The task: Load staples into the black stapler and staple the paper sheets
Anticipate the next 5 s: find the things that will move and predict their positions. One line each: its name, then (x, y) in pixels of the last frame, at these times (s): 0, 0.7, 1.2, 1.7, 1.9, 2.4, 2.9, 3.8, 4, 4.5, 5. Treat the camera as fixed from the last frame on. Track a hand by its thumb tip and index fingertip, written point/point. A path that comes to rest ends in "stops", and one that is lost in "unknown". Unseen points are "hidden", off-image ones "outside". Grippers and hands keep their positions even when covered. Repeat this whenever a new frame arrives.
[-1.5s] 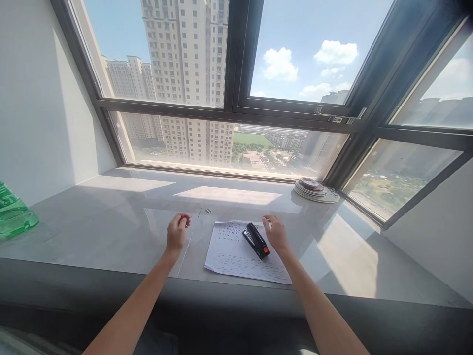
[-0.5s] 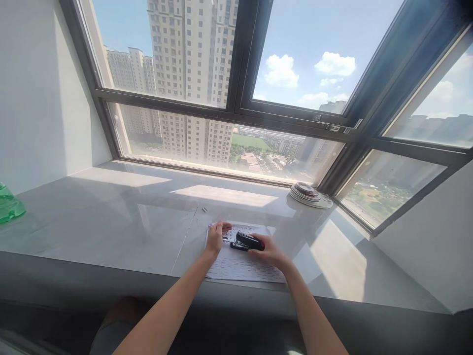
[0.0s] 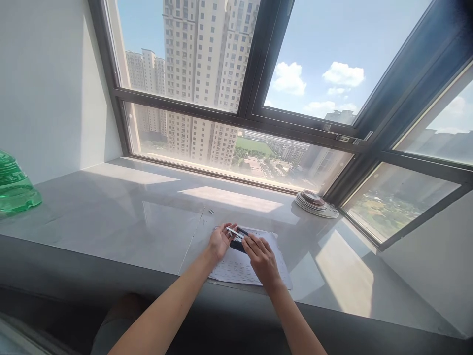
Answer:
black stapler with orange button: (242, 240) (255, 246) (259, 252) stops
silver staple strip: hidden (241, 229) (261, 226) (280, 225) stops
silver staple strip: (211, 211) (211, 211) (211, 211) (211, 211) (211, 211) (215, 209) (219, 207) (242, 234) (241, 235) (240, 235) hidden
left hand: (225, 223)/(229, 224) (244, 233)/(242, 225) (243, 232)/(242, 225) (225, 221)/(228, 221) (215, 214)/(219, 211) (214, 214)/(217, 215) (216, 205)/(220, 207) (249, 241)/(250, 240) (249, 242)/(250, 242) (249, 243)/(251, 242) (242, 242)/(245, 234)
right hand: (253, 248)/(240, 240) (252, 240)/(250, 227) (264, 225)/(263, 219) (281, 226)/(285, 221) (284, 240)/(284, 236) (285, 238)/(284, 239) stops

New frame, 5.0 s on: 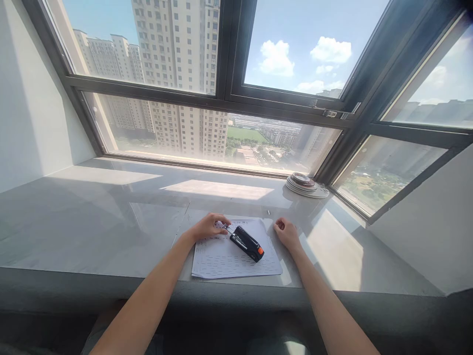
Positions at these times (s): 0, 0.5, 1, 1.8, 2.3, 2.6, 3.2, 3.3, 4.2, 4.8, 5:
black stapler with orange button: (248, 244) (247, 242) (241, 240) (281, 234) (276, 228) (275, 228) (276, 227) (277, 225) (236, 230) (274, 238) (274, 238)
handwritten paper sheets: (236, 249) (236, 249) (236, 249) (231, 251) (231, 251) (232, 251) (230, 254) (231, 252) (228, 253) (263, 249) (259, 249)
left hand: (229, 235)/(232, 226) (228, 229)/(229, 227) (233, 241)/(234, 229) (235, 248)/(239, 233) (235, 248)/(240, 235) (235, 248)/(241, 236) (234, 248)/(239, 237) (234, 247)/(239, 236) (218, 210)/(223, 209) (170, 222)/(178, 217) (169, 222)/(177, 218)
right hand: (275, 225)/(276, 226) (246, 244)/(248, 232) (234, 240)/(233, 236) (276, 231)/(277, 225) (270, 231)/(267, 223) (268, 221)/(265, 220) (262, 221)/(261, 226) (260, 223)/(260, 225) (236, 229)/(238, 229) (281, 225)/(276, 224) (273, 223)/(268, 218)

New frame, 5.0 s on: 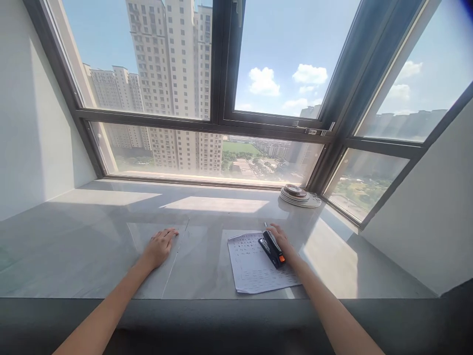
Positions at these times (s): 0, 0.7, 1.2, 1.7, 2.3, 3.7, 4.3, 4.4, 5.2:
black stapler with orange button: (272, 248) (272, 248) (272, 248) (272, 248) (242, 242) (231, 243) (246, 242) (243, 244) (234, 244)
handwritten paper sheets: (260, 262) (192, 255) (199, 257) (233, 257) (239, 258) stops
silver staple strip: hidden hidden hidden hidden hidden hidden (209, 228) (215, 237) (267, 219)
left hand: (170, 240)/(179, 235) (163, 235)/(168, 227) (162, 231)/(163, 227) (165, 232)/(168, 230) (221, 236)/(224, 231) (214, 227)/(221, 227) (212, 227)/(216, 224) (216, 230)/(220, 232) (217, 237)/(218, 249)
right hand: (271, 234)/(266, 230) (205, 226)/(209, 218) (215, 231)/(220, 221) (247, 233)/(250, 224) (241, 253)/(242, 236) (242, 254)/(232, 248) (250, 246)/(249, 240) (247, 249)/(247, 244) (266, 218)/(267, 222)

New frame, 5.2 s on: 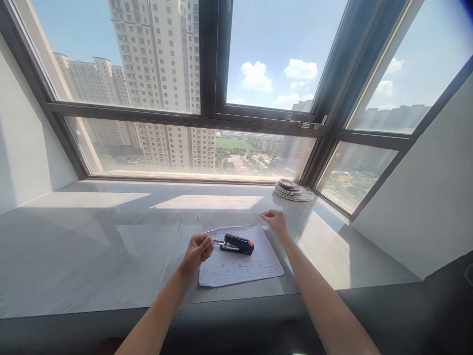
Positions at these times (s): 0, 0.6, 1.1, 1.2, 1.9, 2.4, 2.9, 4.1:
silver staple strip: (199, 217) (199, 217) (203, 223) (205, 220) (207, 229) (219, 244) (220, 244) hidden
left hand: (209, 238)/(212, 250) (202, 228)/(203, 241) (197, 227)/(200, 237) (200, 227)/(202, 231) (208, 230)/(209, 227) (215, 244)/(221, 244) (218, 245)/(222, 244) (219, 244)/(224, 244)
right hand: (260, 216)/(261, 219) (229, 212)/(225, 212) (209, 226)/(206, 226) (210, 225)/(208, 225) (211, 233)/(209, 230) (239, 238)/(237, 242) stops

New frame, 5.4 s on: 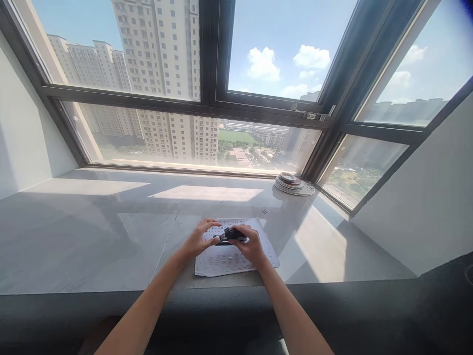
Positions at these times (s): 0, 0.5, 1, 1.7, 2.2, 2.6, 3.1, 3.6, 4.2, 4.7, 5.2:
black stapler with orange button: (234, 236) (280, 233) (270, 233) (267, 235) (261, 234) (273, 230) (223, 235) (143, 240) stops
handwritten paper sheets: (235, 248) (234, 248) (234, 249) (231, 256) (232, 256) (232, 256) (230, 257) (265, 250) (239, 247) (186, 251) (202, 251)
left hand: (220, 238)/(221, 226) (258, 253)/(261, 239) (255, 255)/(262, 245) (253, 263)/(261, 255) (254, 263)/(261, 254) (254, 263)/(260, 254) (183, 227)/(185, 233) (168, 230)/(171, 232) (150, 231)/(158, 232) (138, 233)/(146, 233) (140, 233)/(148, 233)
right hand: (230, 239)/(231, 229) (280, 230)/(281, 223) (271, 230)/(269, 230) (263, 223)/(262, 231) (262, 217)/(262, 227) (284, 231)/(282, 228) (233, 236)/(233, 235) (279, 222)/(275, 221) (228, 215)/(231, 207) (181, 217)/(187, 204) (217, 221)/(222, 212)

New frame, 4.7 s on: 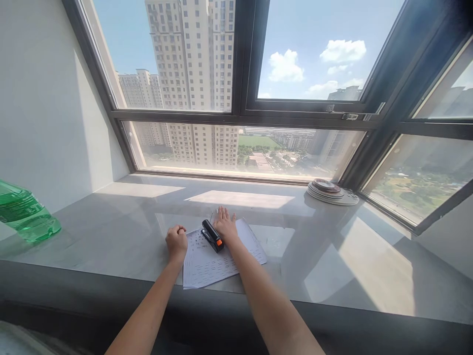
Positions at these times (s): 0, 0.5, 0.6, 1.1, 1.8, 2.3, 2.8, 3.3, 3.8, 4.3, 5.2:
black stapler with orange button: (212, 236) (212, 236) (212, 236) (212, 236) (247, 243) (248, 241) (245, 235) (257, 241) (261, 245) stops
handwritten paper sheets: (220, 253) (235, 255) (244, 255) (256, 259) stops
silver staple strip: hidden hidden hidden hidden hidden hidden (221, 238) (233, 233) (263, 219) (277, 220) (297, 223)
left hand: (180, 232)/(186, 232) (182, 232)/(188, 233) (182, 232)/(188, 233) (224, 233)/(229, 232) (218, 225)/(229, 225) (216, 225)/(225, 222) (218, 227)/(223, 223) (224, 220)/(237, 226) (225, 221)/(241, 223) (225, 220)/(232, 224) (218, 216)/(219, 219)
right hand: (215, 220)/(219, 208) (249, 227)/(253, 218) (259, 229)/(263, 220) (261, 226)/(256, 225) (264, 240)/(255, 234) (253, 243)/(249, 234) (259, 242)/(251, 231) (249, 240)/(248, 230) (263, 220)/(260, 221) unknown

